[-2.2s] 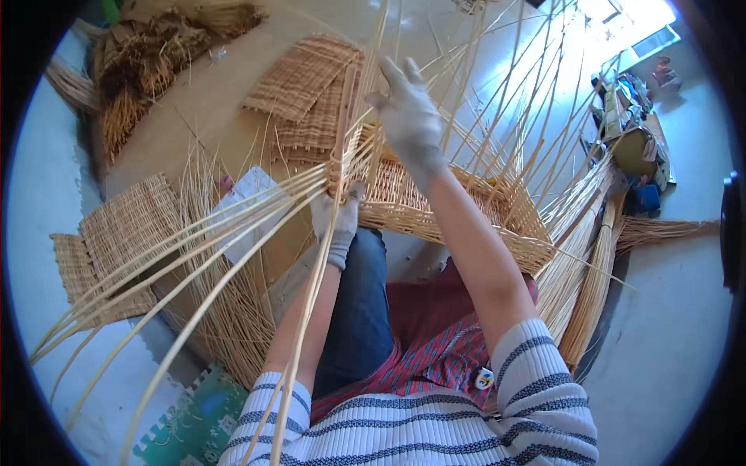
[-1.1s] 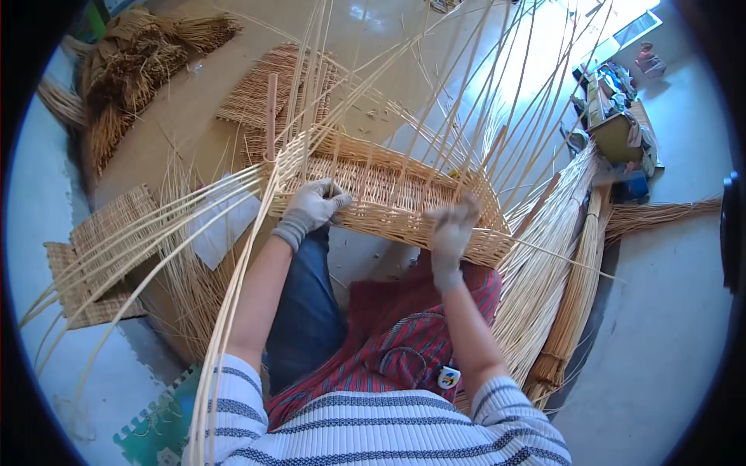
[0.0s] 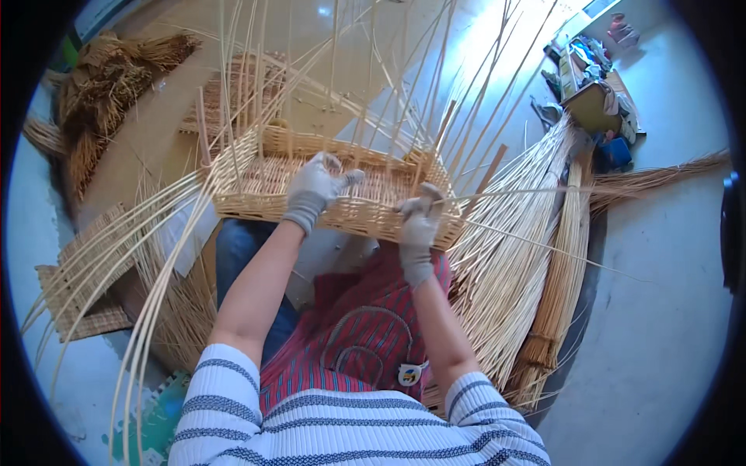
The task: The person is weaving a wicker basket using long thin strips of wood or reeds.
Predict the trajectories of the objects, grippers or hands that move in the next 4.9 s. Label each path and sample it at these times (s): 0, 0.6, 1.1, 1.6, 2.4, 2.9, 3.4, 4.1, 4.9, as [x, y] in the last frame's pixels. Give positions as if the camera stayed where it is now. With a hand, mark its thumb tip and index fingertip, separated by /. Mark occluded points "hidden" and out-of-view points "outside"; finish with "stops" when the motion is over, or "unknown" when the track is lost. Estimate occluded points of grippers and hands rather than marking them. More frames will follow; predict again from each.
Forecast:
rectangular wicker basket: [336, 184] [337, 187] [338, 190] [357, 193] [359, 193] [336, 187] [338, 190] [347, 192] [340, 188]
long thin wicker strand: [472, 196] [450, 121] [546, 251] [550, 202] [518, 245] stops
long thin wicker strand: hidden hidden hidden hidden hidden hidden hidden [240, 93] [411, 209]
left hand: [361, 179]/[336, 174] [397, 197]/[384, 203] [438, 207]/[427, 206] [453, 236]/[461, 193] [406, 185]/[408, 184] [431, 229]/[439, 206] [230, 215]/[222, 199] [233, 221]/[235, 194] [277, 197]/[284, 175]
right hand: [425, 199]/[422, 190] [444, 145]/[469, 118] [487, 187]/[498, 169] [522, 208]/[525, 198] [436, 219]/[452, 209] [470, 202]/[474, 199] [246, 163]/[281, 127] [249, 95]/[258, 70] [356, 202]/[358, 197]

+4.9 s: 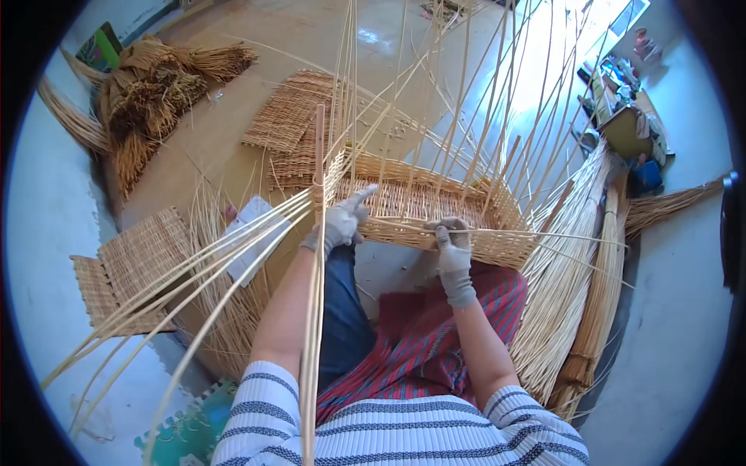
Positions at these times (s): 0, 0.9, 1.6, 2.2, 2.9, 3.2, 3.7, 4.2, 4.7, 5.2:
rectangular wicker basket: [425, 210] [424, 210] [421, 211] [433, 216] [429, 213] [429, 213] [432, 214] [431, 213] [404, 209] [429, 213]
long thin wicker strand: [490, 232] [500, 294] [459, 145] [497, 140] [501, 196] [519, 202] [573, 267] [564, 267] hidden hidden
left hand: [365, 214]/[371, 194] [382, 198]/[367, 218] [410, 205]/[395, 224] [457, 218]/[445, 228] [475, 220]/[463, 225] [478, 222]/[463, 224] [493, 235]/[492, 208] [494, 231]/[486, 225] [496, 228]/[486, 223] [320, 174]/[302, 171]
right hand: [440, 224]/[442, 219] [460, 240]/[450, 238] [450, 164]/[469, 128] [494, 177]/[512, 147] [487, 211]/[492, 209] [506, 203]/[512, 182] [547, 238]/[552, 233] [541, 254]/[540, 247] [502, 224]/[506, 221] [530, 213]/[534, 222]

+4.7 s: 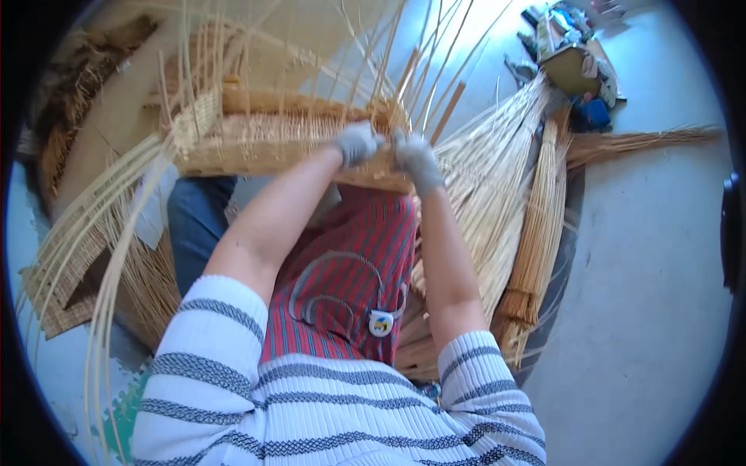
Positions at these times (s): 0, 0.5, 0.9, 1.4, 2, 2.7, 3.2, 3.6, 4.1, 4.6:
rectangular wicker basket: [291, 135] [319, 137] [316, 137] [321, 138] [288, 128] [318, 133] [310, 131] [310, 131] [310, 131] [310, 123]
long thin wicker strand: hidden hidden hidden hidden [142, 286] [138, 274] [134, 262] [161, 247] [350, 118] [393, 106]
left hand: [400, 152]/[390, 147] [211, 113]/[197, 113] [216, 113]/[215, 114] [225, 115]/[213, 96] [165, 196]/[175, 187] [217, 163]/[210, 151] [192, 142]/[198, 121] [155, 139]/[172, 129] [187, 166]/[194, 164] [234, 142]/[215, 126]
right hand: [408, 147]/[414, 144] [444, 136]/[451, 148] [459, 141]/[462, 159] [449, 144]/[468, 143] [148, 262]/[127, 245] [156, 256]/[146, 250] [148, 259]/[144, 246] [201, 224]/[205, 219] [318, 130]/[318, 123] [321, 123]/[321, 120]

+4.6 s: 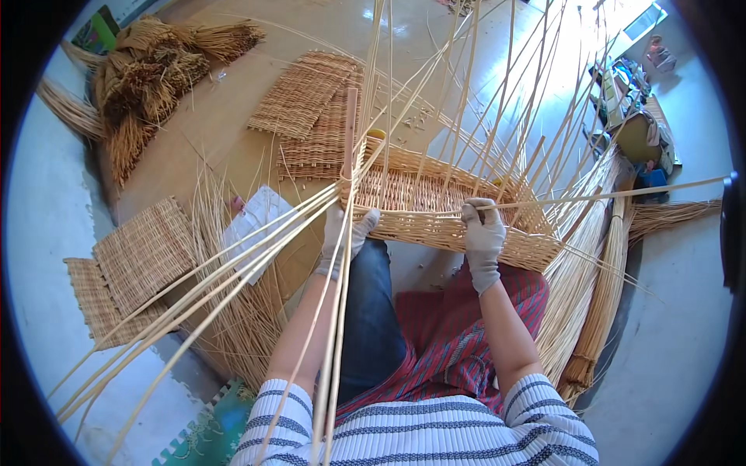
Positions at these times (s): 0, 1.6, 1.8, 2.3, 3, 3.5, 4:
long thin wicker strand: [536, 203] [457, 103] [482, 96] [552, 243] [509, 117] [572, 239] [547, 137]
left hand: [378, 212]/[350, 187] [396, 199]/[396, 205] [405, 199]/[400, 205] [408, 197]/[389, 197] [453, 209]/[443, 219] [465, 198]/[437, 187] [496, 220]/[481, 223]
right hand: [467, 206]/[468, 203] [432, 118]/[437, 95] [468, 117]/[474, 92] [529, 232]/[521, 224] [501, 148]/[515, 117] [519, 244]/[513, 241] [538, 166]/[554, 136]

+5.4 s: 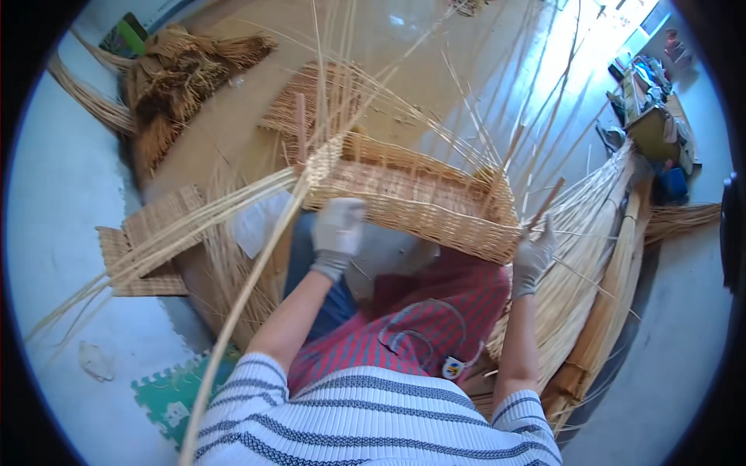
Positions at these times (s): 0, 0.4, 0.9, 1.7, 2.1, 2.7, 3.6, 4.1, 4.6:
rectangular wicker basket: [414, 192] [408, 189] [408, 189] [404, 181] [408, 186] [409, 185] [413, 191] [420, 189] [395, 186]
long thin wicker strand: hidden [239, 247] [342, 146] [476, 211] [425, 110] [488, 161] [574, 225] hidden hidden
left hand: [365, 212]/[360, 202] [288, 188]/[291, 182] [265, 212]/[277, 208] [347, 175]/[331, 161] [391, 185]/[387, 195] [439, 201]/[431, 199] [481, 210]/[473, 206] [310, 205]/[310, 203] [312, 218]/[308, 178]
right hand: [530, 228]/[546, 219] [279, 271]/[259, 254] [353, 171]/[350, 160] [442, 208]/[445, 202] [421, 143]/[439, 104] [481, 178]/[497, 160] [532, 217]/[542, 207] [495, 228]/[518, 212] [262, 322]/[254, 291]

